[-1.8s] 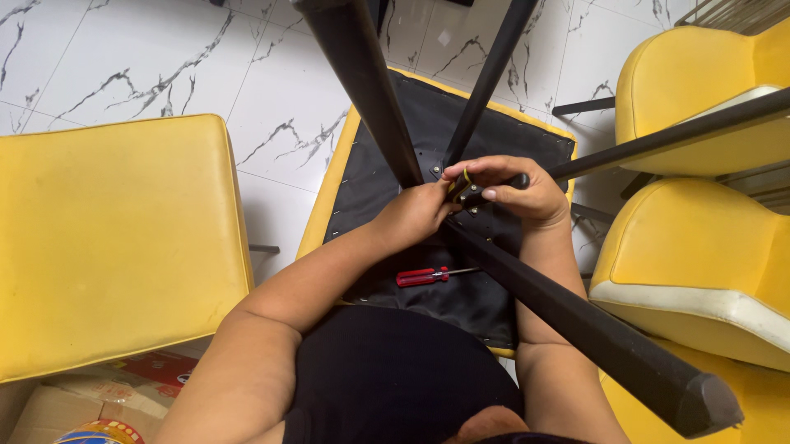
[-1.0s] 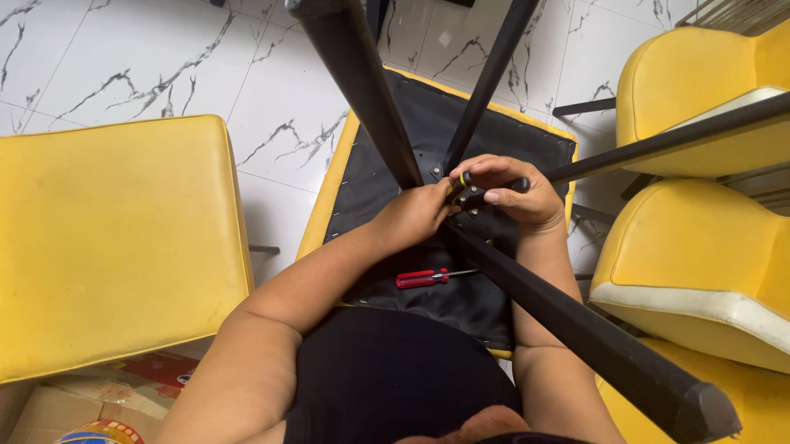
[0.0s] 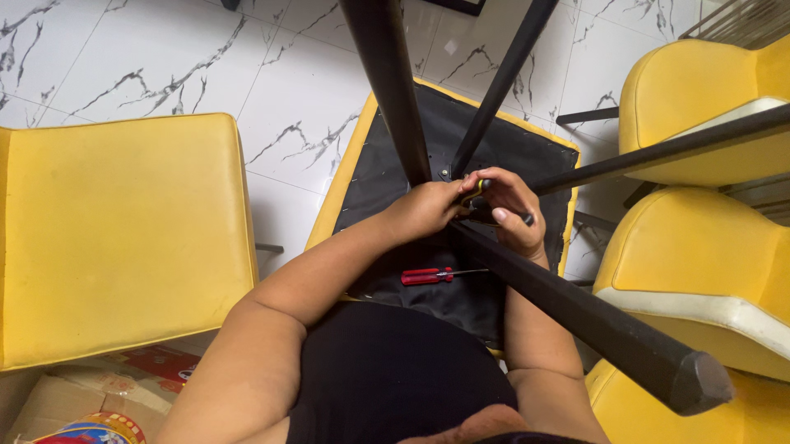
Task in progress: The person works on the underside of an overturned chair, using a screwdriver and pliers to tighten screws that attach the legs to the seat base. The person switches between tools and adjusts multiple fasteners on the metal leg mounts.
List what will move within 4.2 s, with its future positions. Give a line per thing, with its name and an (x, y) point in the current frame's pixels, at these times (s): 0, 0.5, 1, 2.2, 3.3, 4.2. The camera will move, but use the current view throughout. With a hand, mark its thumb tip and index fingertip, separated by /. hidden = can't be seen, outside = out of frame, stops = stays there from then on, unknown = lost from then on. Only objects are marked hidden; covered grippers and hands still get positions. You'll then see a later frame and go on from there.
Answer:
black and yellow pliers: (475, 202) (474, 201) (478, 202) (453, 202) (480, 179) (469, 183)
left hand: (467, 211)/(470, 190) (466, 211)/(459, 196) (471, 207)/(470, 191) (457, 226)/(448, 211) (486, 206)/(468, 216) (491, 200)/(467, 119)
right hand: (498, 216)/(481, 175) (512, 200)/(473, 173) (514, 209)/(487, 172) (464, 175)/(454, 192) (466, 161)/(467, 183) (497, 163)/(485, 153)

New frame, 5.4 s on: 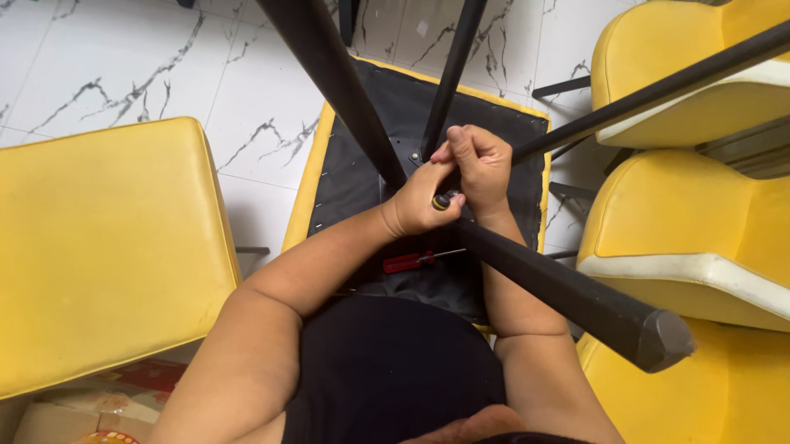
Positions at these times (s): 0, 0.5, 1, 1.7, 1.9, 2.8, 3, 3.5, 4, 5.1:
black and yellow pliers: (447, 194) (436, 187) (454, 185) (440, 186) (443, 178) (437, 169) (444, 172) (461, 138) (470, 186) (446, 157)
left hand: (457, 204)/(475, 165) (451, 190)/(452, 140) (462, 199)/(487, 164) (456, 192)/(443, 133) (456, 185)/(469, 146) (450, 178)/(460, 133) (453, 185)/(472, 151) (441, 140)/(452, 132) (443, 177)/(465, 163) (428, 159)/(442, 149)
right hand: (452, 130)/(446, 154) (423, 124)/(423, 152) (484, 130)/(469, 152) (416, 127)/(421, 153) (448, 115)/(446, 143) (433, 106)/(434, 135) (460, 114)/(451, 140) (476, 149)/(470, 121) (492, 131)/(486, 127) (460, 82)/(451, 80)

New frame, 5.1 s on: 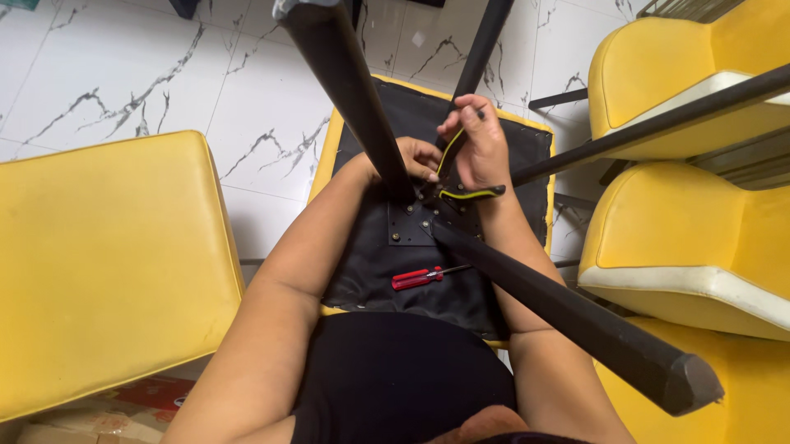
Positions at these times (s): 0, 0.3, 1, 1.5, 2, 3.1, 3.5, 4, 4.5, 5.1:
black and yellow pliers: (453, 179) (452, 174) (448, 173) (445, 183) (448, 169) (444, 167) (442, 173) (452, 180) (442, 169) (436, 173)
right hand: (470, 108)/(460, 105) (510, 113)/(481, 93) (475, 165)/(475, 95) (464, 173)/(460, 128) (475, 151)/(453, 97) (471, 161)/(446, 97) (468, 163)/(451, 119) (473, 179)/(477, 124) (468, 161)/(442, 106) (459, 165)/(442, 123)

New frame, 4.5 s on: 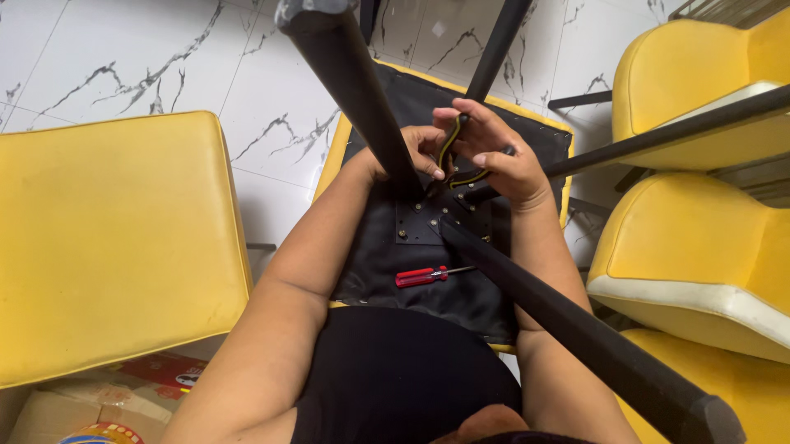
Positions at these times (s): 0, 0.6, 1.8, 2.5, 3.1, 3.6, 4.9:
black and yellow pliers: (453, 169) (447, 173) (471, 165) (440, 200) (434, 198) (433, 197) (437, 203)
left hand: (442, 178)/(452, 158) (433, 180)/(449, 159) (444, 149)/(450, 137) (427, 217)/(429, 194) (414, 217)/(417, 194) (415, 212)/(416, 185) (418, 216)/(418, 198)
right hand: (481, 163)/(458, 104) (471, 166)/(457, 122) (492, 152)/(486, 141) (451, 211)/(425, 193) (441, 207)/(418, 195) (441, 207)/(414, 192) (463, 217)/(423, 191)

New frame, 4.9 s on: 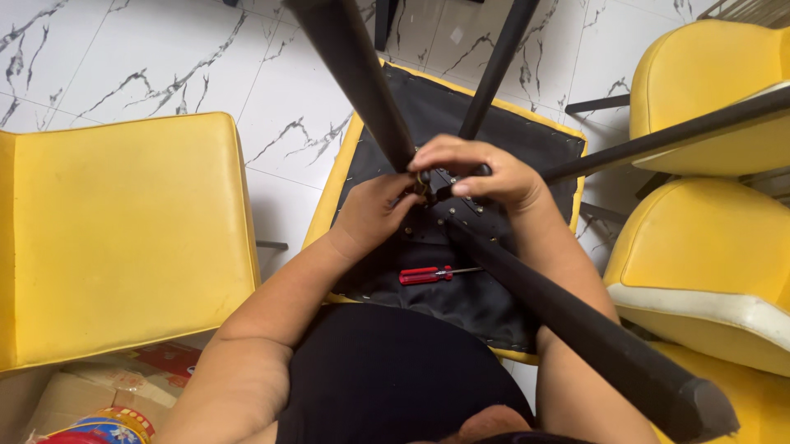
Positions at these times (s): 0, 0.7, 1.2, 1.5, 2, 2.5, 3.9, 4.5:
black and yellow pliers: (434, 185) (438, 194) (444, 190) (443, 191) (467, 189) (459, 154) (448, 138) (447, 140)
left hand: (418, 199)/(418, 182) (395, 184)/(363, 166) (415, 161)/(413, 141) (415, 160)/(411, 140) (386, 178)/(404, 147) (452, 159)/(461, 149) (439, 157)/(438, 156) (434, 160)/(445, 150)
right hand: (457, 196)/(420, 171) (467, 193)/(437, 172) (476, 186)/(459, 158) (476, 189)/(457, 157) (520, 167)/(521, 128) (480, 128)/(478, 97) (464, 143)/(440, 108) (463, 150)/(440, 112)

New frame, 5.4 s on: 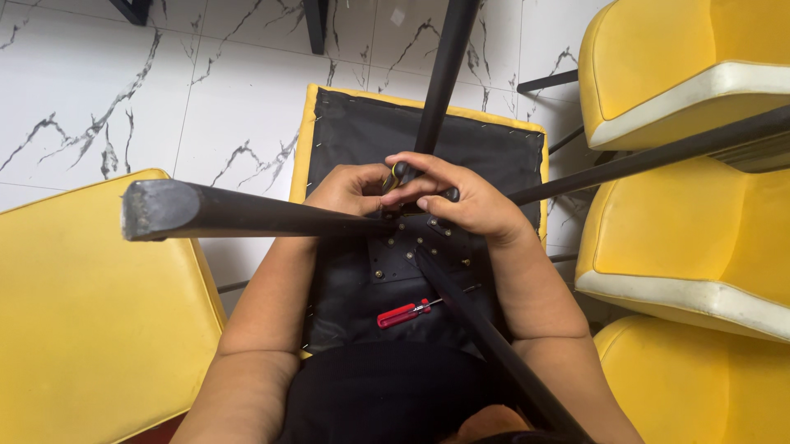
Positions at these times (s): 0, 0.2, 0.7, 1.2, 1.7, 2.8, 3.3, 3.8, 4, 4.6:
black and yellow pliers: (402, 185) (403, 182) (410, 193) (396, 192) (402, 206) (403, 205) (392, 203) (388, 205) (390, 206) (394, 212)
left hand: (395, 201)/(402, 193) (394, 198)/(399, 193) (399, 202)/(407, 193) (389, 208)/(396, 197) (391, 207)/(397, 198) (395, 209)/(399, 198) (388, 212)/(395, 197) (385, 219)/(389, 205) stops
right hand: (421, 208)/(392, 159) (419, 205)/(391, 156) (420, 212)/(406, 163) (405, 211)/(384, 164) (431, 204)/(399, 173) (433, 205)/(401, 171) (426, 200)/(386, 177) (421, 194)/(380, 177) (422, 211)/(384, 185) (426, 228)/(390, 199)

